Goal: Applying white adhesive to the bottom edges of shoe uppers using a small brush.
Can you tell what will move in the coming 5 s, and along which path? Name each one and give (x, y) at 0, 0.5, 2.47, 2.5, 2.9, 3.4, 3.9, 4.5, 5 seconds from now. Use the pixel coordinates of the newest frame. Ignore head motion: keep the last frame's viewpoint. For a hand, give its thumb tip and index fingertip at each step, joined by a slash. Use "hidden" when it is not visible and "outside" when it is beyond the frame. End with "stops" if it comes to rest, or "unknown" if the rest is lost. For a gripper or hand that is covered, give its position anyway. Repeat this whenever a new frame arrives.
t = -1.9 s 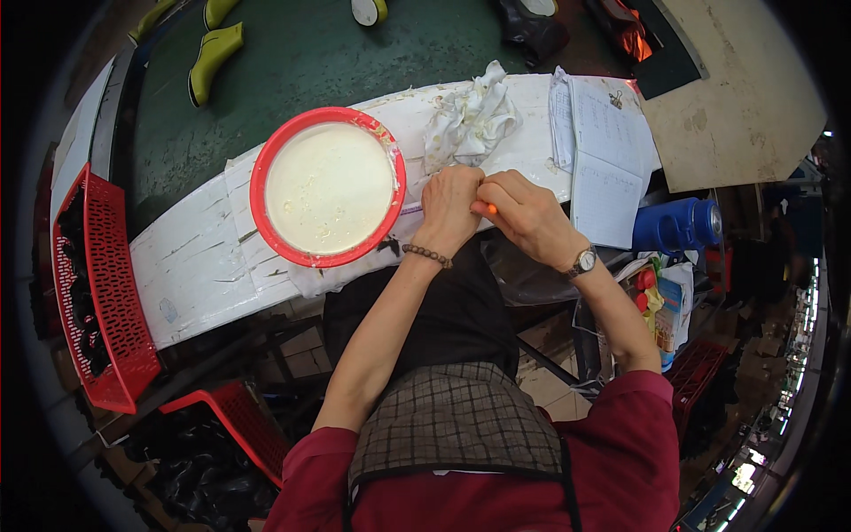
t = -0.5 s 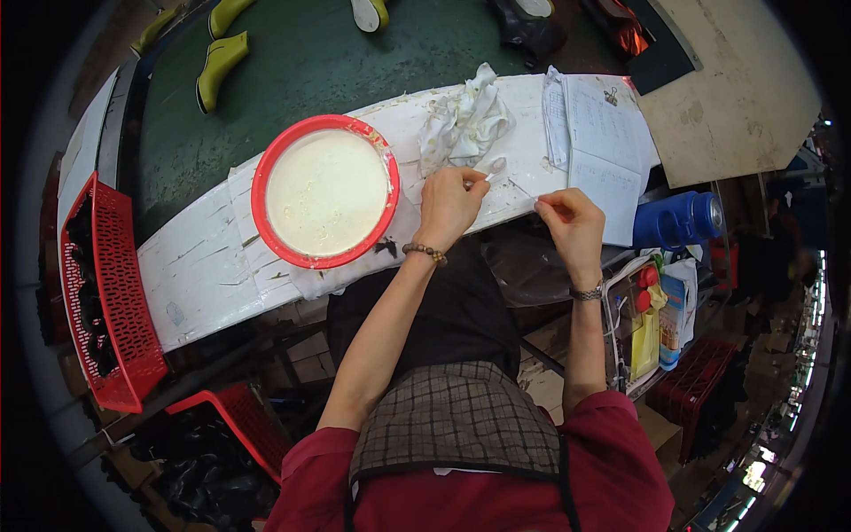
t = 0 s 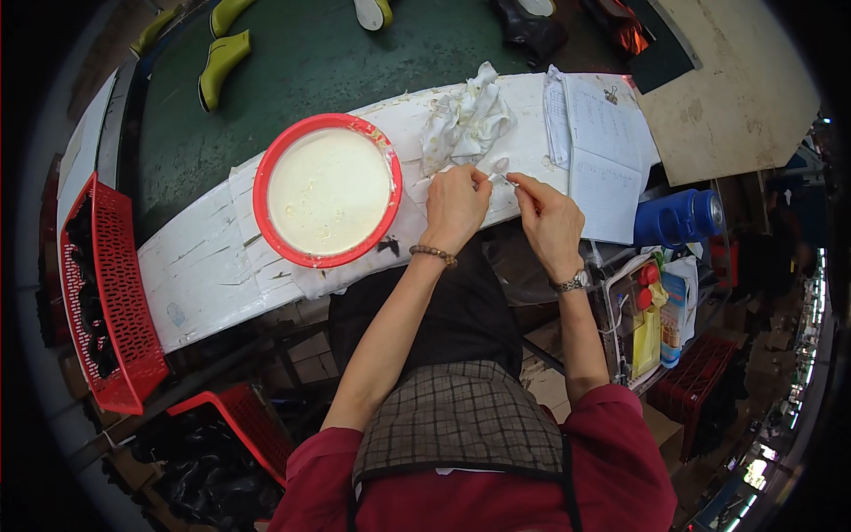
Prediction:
white and purple toothbrush: (475, 190) (482, 196) (491, 200) (492, 201) (489, 188) (495, 206) (492, 205) (497, 200) (481, 200)
thin metal pick with orange handle: (513, 184) (508, 176) (513, 168) (513, 169) (523, 169) (535, 168) (518, 175) stops
left hand: (485, 183)/(480, 184) (488, 188)/(483, 179) (503, 189)/(497, 173) (504, 191)/(498, 174) (499, 184)/(490, 165) (504, 198)/(501, 182) (501, 197)/(498, 184) (504, 196)/(497, 180) (487, 203)/(486, 186)
right hand: (521, 191)/(516, 180) (508, 184)/(505, 170) (518, 179)/(514, 166) (519, 178)/(514, 165) (509, 174)/(508, 161) (545, 173)/(540, 165) (525, 187)/(521, 175) (516, 167)/(520, 172) (522, 176)/(522, 176)

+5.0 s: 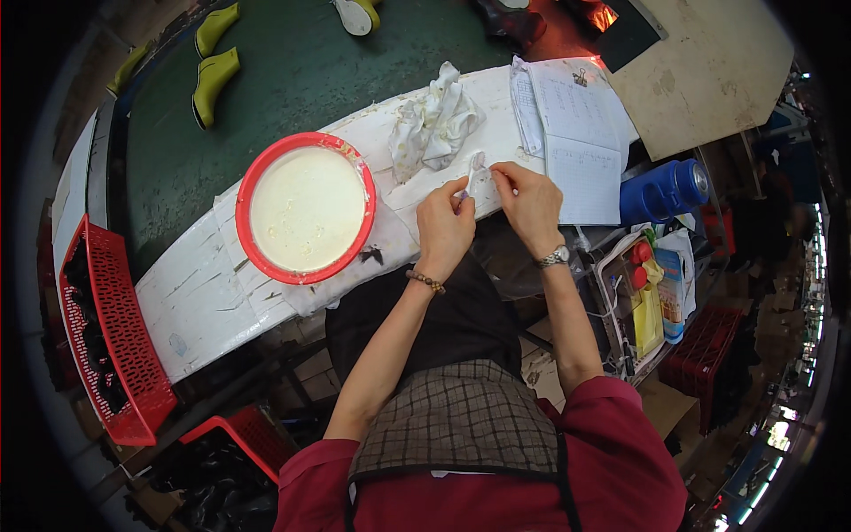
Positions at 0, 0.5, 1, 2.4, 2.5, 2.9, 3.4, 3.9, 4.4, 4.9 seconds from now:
white and purple toothbrush: (461, 199) (452, 190) (450, 188) (449, 184) (451, 184) (447, 184) (445, 184) (447, 182) (449, 182) (432, 189)
left hand: (468, 202)/(465, 185) (455, 194)/(460, 173) (453, 193)/(455, 172) (455, 191)/(458, 174) (455, 191)/(457, 173) (455, 190)/(457, 173) (453, 190)/(455, 173) (454, 188)/(454, 170) (454, 188)/(455, 172) (446, 186)/(445, 173)
right hand: (499, 171)/(499, 171) (513, 172)/(507, 169) (507, 158)/(506, 156) (503, 149)/(503, 148) (500, 151)/(502, 150) (506, 166)/(509, 164) (495, 162)/(498, 161) (498, 156)/(500, 155) (501, 155)/(505, 157) (508, 170)/(513, 171)

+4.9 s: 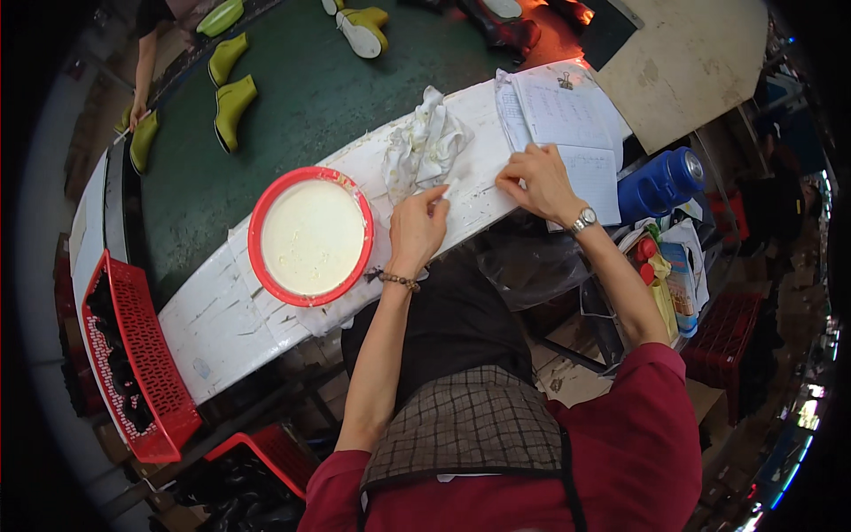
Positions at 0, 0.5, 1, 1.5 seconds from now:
white and purple toothbrush: (431, 207) (446, 209) (486, 223) (444, 214)
thin metal pick with orange handle: (497, 184) (531, 243) (639, 277) hidden
left hand: (444, 204)/(443, 190) (478, 187)/(473, 193) (499, 209)/(515, 218) (439, 207)/(456, 196)
right hand: (501, 181)/(506, 182) (533, 254)/(533, 252) (641, 273)/(648, 267) (463, 202)/(463, 182)

